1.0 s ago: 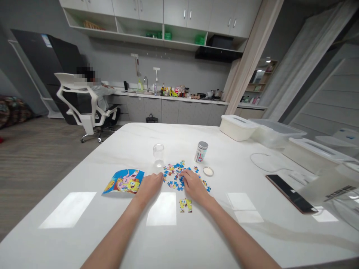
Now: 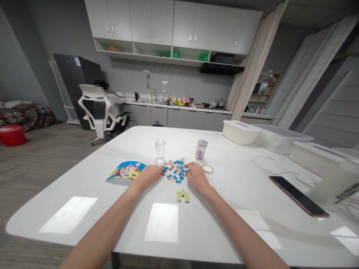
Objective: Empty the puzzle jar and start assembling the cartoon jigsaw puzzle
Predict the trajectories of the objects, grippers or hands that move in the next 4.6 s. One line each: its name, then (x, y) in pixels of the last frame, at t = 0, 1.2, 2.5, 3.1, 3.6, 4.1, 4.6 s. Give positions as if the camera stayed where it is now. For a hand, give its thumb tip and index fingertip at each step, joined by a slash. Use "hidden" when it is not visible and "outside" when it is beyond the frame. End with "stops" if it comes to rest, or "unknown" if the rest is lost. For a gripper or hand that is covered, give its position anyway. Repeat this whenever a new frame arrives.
yellow jigsaw piece: hidden hidden hidden hidden hidden (184, 165) (187, 181)
left hand: (160, 171)/(161, 171) (165, 187)/(168, 185) (171, 172)/(173, 173) (179, 167)/(179, 168) (182, 168)/(181, 167) (185, 171)/(183, 172) (182, 187)/(182, 184)
right hand: (191, 170)/(185, 169) (194, 175)/(188, 174) (193, 172)/(190, 171) (194, 173)/(190, 170) (193, 174)/(190, 170) (193, 175)/(189, 170) (187, 182)/(189, 184)

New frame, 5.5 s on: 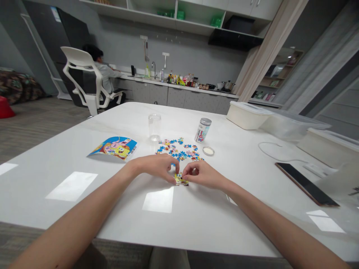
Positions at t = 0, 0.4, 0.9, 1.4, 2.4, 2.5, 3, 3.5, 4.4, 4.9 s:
left hand: (175, 184)/(177, 176) (177, 183)/(177, 176) (179, 182)/(177, 177) (178, 182)/(177, 177) (178, 181)/(176, 176) (178, 182)/(177, 177) (177, 181)/(178, 177) (178, 181)/(179, 175) (176, 163)/(175, 163) (177, 164)/(176, 162)
right hand: (184, 179)/(183, 180) (184, 180)/(182, 181) (184, 181)/(184, 182) (187, 186)/(184, 189) (193, 181)/(192, 179) (192, 180)/(190, 178) (192, 181)/(188, 178) (204, 155)/(199, 154) (195, 162)/(190, 162) (200, 162)/(190, 161)

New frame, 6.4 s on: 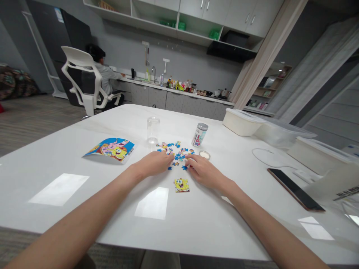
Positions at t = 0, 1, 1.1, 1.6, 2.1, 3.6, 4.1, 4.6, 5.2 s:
left hand: (168, 161)/(169, 163) (165, 165)/(169, 167) (164, 165)/(170, 165) (168, 168)/(170, 167) (171, 170)/(171, 169) (147, 157)/(148, 159) (150, 158)/(151, 159) (165, 156)/(166, 156) (165, 157)/(165, 159)
right hand: (190, 168)/(184, 168) (191, 170)/(183, 169) (191, 170)/(183, 169) (192, 170)/(183, 169) (192, 171)/(184, 170) (205, 156)/(204, 158) (205, 156)/(203, 159) (203, 157)/(201, 157) (201, 159)/(198, 156)

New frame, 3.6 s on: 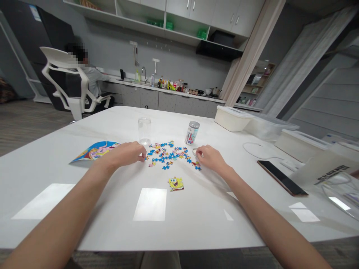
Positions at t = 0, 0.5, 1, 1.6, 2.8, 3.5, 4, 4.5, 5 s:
red patterned jigsaw piece: hidden hidden hidden (160, 156) (173, 168) (176, 173) (174, 175) stops
left hand: (139, 158)/(141, 160) (143, 160)/(145, 161) (158, 156)/(160, 156) (158, 158)/(158, 159) (173, 167)/(173, 168) (170, 190)/(173, 186) (171, 189)/(174, 185) (171, 189)/(176, 185) (173, 191)/(174, 173)
right hand: (199, 153)/(197, 156) (198, 153)/(197, 156) (196, 155)/(194, 154) (194, 156)/(192, 154) (173, 167)/(174, 165) (178, 170)/(175, 171) (175, 174)/(174, 175) (176, 167)/(176, 169) (197, 152)/(193, 153)

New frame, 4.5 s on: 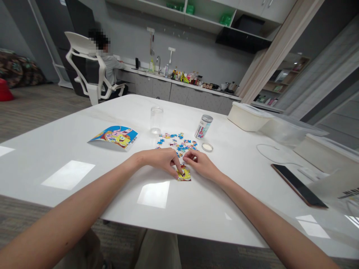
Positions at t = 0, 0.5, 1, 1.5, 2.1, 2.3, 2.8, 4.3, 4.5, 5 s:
left hand: (178, 178)/(182, 175) (180, 180)/(181, 164) (181, 181)/(181, 164) (181, 176)/(180, 162) (182, 174)/(179, 161) (179, 155)/(176, 150) (151, 143)/(151, 144) (168, 152)/(169, 151) stops
right hand: (184, 159)/(184, 161) (206, 147)/(202, 147) (204, 149)/(200, 151) (207, 150)/(203, 153) (204, 150)/(199, 151) (200, 155)/(192, 150) (201, 154)/(197, 154) (201, 150)/(196, 148) (199, 153)/(195, 151) (205, 158)/(198, 153)

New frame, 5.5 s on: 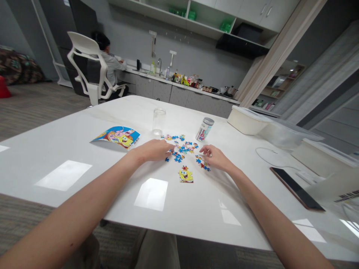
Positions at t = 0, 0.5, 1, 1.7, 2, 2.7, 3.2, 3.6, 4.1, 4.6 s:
pile of loose jigsaw pieces: (182, 148) (182, 148) (182, 148) (182, 148) (182, 148) (182, 150) (184, 155) (186, 155) (178, 146) (177, 142)
left hand: (170, 153)/(170, 153) (170, 154)/(171, 153) (170, 153)/(171, 152) (153, 139)/(160, 135) (159, 143)/(166, 142) (183, 143)/(183, 136) (186, 150)/(188, 144) (185, 163)/(188, 148) (179, 152)/(180, 143) (174, 148)/(177, 142)
right hand: (207, 159)/(200, 154) (204, 154)/(200, 153) (202, 155)/(197, 154) (198, 154)/(195, 153) (198, 154)/(194, 152) (193, 154)/(189, 148) (190, 155)/(189, 147) (183, 162)/(188, 147) (179, 150)/(182, 141) (177, 145)/(176, 139)

